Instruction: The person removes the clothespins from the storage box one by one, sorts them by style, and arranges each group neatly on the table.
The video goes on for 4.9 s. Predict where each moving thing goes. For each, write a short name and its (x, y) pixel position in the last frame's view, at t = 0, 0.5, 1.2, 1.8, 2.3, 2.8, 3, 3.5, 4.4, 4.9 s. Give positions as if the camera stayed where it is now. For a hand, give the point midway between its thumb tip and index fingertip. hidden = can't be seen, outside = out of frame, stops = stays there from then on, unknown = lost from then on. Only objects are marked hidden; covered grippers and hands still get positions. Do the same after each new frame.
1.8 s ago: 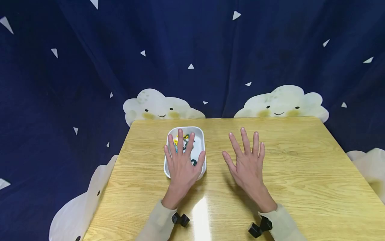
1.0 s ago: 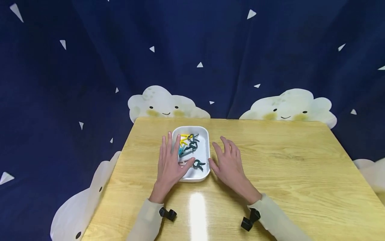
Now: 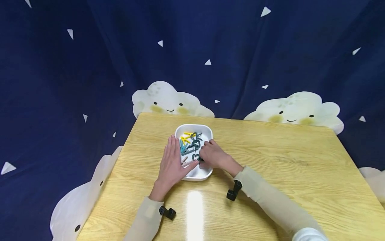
dark green plant clip: (197, 158) (193, 155) (194, 153) (195, 148) (223, 137) (226, 140) (225, 139) (225, 133) stops
right hand: (204, 163) (198, 158) (195, 156) (197, 151) (225, 140) (228, 144) (226, 141) (227, 135) stops

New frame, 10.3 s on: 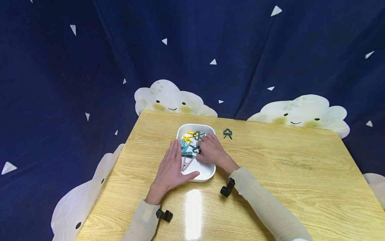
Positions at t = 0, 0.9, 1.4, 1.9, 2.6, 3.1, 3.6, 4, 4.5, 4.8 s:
dark green plant clip: (196, 149) (195, 150) (194, 150) (197, 144) (212, 135) (220, 133) (229, 131) (235, 133) (239, 134) (239, 134)
right hand: (203, 153) (199, 151) (198, 152) (199, 143) (215, 135) (224, 133) (232, 132) (238, 133) (242, 135) (242, 136)

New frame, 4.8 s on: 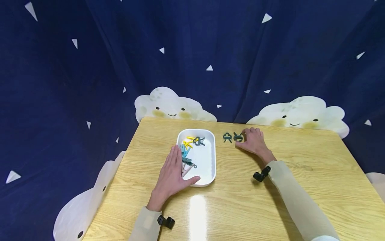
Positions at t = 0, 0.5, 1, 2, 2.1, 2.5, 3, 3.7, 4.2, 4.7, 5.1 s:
dark green plant clip: (199, 141) (199, 141) (199, 141) (198, 141) (198, 141) (197, 143) (198, 148) stops
right hand: (241, 138) (240, 139) (239, 138) (201, 146) (201, 146) (203, 148) (201, 149) (198, 151) (199, 154) (199, 154) (199, 151)

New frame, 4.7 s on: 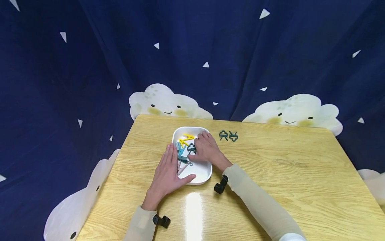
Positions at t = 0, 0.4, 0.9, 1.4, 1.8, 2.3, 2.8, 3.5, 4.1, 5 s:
dark green plant clip: (192, 148) (192, 146) (192, 147) (191, 145) (193, 142) (205, 133) (218, 130) (232, 132) (240, 134) (243, 136)
right hand: (195, 152) (195, 149) (195, 152) (195, 149) (196, 145) (207, 136) (221, 133) (234, 135) (243, 136) (246, 138)

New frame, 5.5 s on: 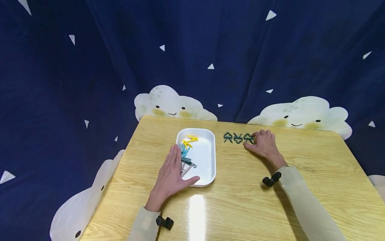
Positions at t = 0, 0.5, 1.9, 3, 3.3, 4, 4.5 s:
right hand: (251, 140) (249, 140) (193, 156) (186, 154) (188, 156) (186, 156) (184, 157)

